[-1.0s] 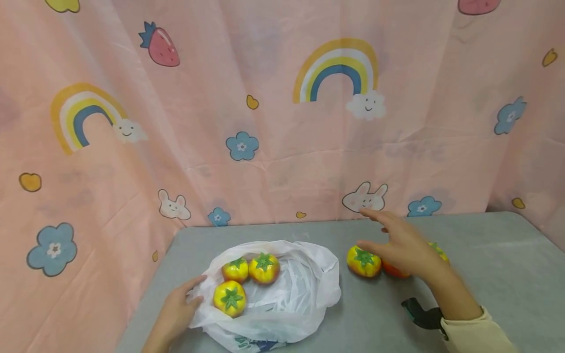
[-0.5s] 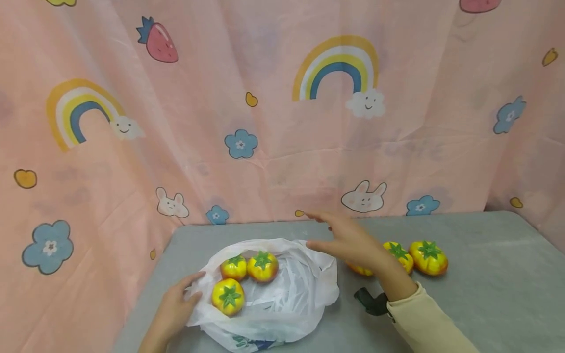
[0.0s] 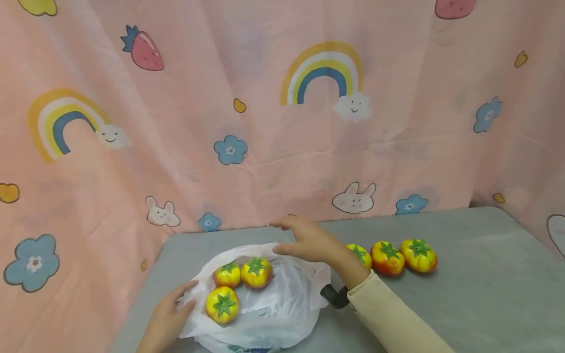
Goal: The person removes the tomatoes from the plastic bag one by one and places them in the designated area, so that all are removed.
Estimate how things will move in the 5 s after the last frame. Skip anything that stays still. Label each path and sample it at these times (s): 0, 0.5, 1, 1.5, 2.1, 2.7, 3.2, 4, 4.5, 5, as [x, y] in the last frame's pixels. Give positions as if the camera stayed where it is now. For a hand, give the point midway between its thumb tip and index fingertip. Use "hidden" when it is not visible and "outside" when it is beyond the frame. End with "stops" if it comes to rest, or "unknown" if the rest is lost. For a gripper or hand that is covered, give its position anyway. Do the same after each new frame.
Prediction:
yellow-red tomato: [256, 273] [256, 273] [256, 273] [256, 271] [256, 273] [257, 273] [267, 275] [285, 289] [298, 300] [305, 307]
right hand: [280, 236] [265, 252] [266, 264] [264, 268] [265, 272] [267, 271] [275, 273] [293, 287] [304, 299] [310, 306]

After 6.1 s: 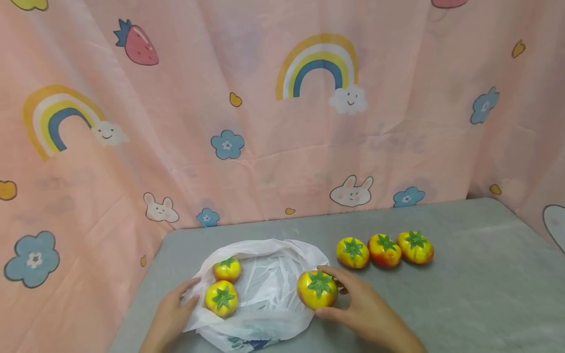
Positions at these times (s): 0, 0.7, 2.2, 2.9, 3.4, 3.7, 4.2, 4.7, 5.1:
yellow-red tomato: [317, 289] [340, 278] [360, 282] stops
right hand: [322, 289] [345, 276] [369, 280] [372, 278] [375, 275] [372, 267] [327, 245] [279, 243] [251, 252]

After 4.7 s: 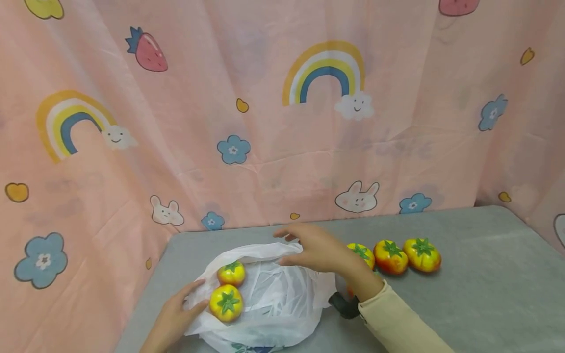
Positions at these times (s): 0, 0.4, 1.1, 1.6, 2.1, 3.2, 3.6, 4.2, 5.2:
yellow-red tomato: [231, 273] [231, 273] [231, 273] [231, 270] [236, 274] [248, 279] [248, 279] [248, 276] [258, 261]
right hand: [284, 248] [256, 257] [246, 270] [240, 268] [246, 273] [255, 278] [258, 279] [258, 276] [268, 260]

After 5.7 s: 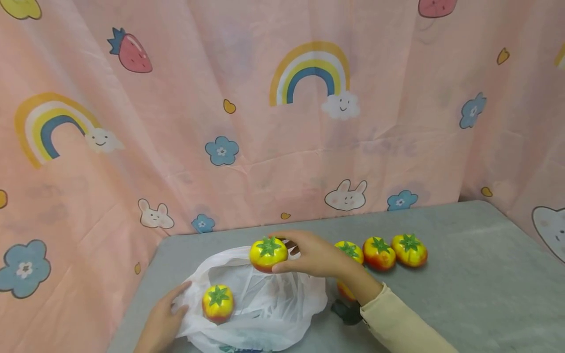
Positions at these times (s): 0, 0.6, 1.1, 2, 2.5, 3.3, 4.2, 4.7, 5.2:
yellow-red tomato: [268, 254] [289, 262] [304, 273] [323, 280] [336, 286] [356, 284] [392, 271] [396, 278] [396, 284]
right hand: [277, 251] [299, 258] [313, 268] [329, 276] [340, 282] [360, 282] [398, 269] [403, 273] [404, 277]

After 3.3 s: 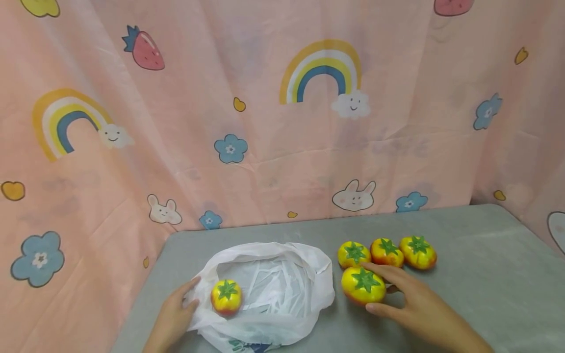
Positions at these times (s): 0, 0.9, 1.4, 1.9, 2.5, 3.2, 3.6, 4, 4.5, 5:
yellow-red tomato: [364, 285] [400, 274] [405, 280] [404, 286] stops
right hand: [367, 283] [407, 272] [411, 275] [412, 280] [410, 281] [413, 279] [411, 268] [345, 252] [280, 247] [259, 253]

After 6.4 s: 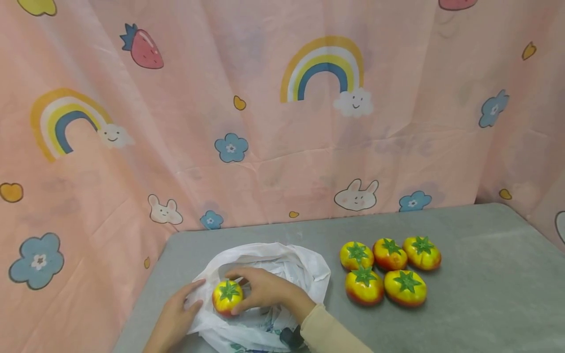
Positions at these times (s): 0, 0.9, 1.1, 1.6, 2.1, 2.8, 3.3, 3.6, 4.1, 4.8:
yellow-red tomato: [228, 297] [246, 285] [254, 284] [255, 288] [258, 288] [262, 280] [269, 276] [283, 278] [304, 282] [335, 289]
right hand: [237, 293] [255, 284] [263, 283] [257, 288] [264, 285] [268, 277] [277, 272] [289, 272] [310, 278] [339, 284]

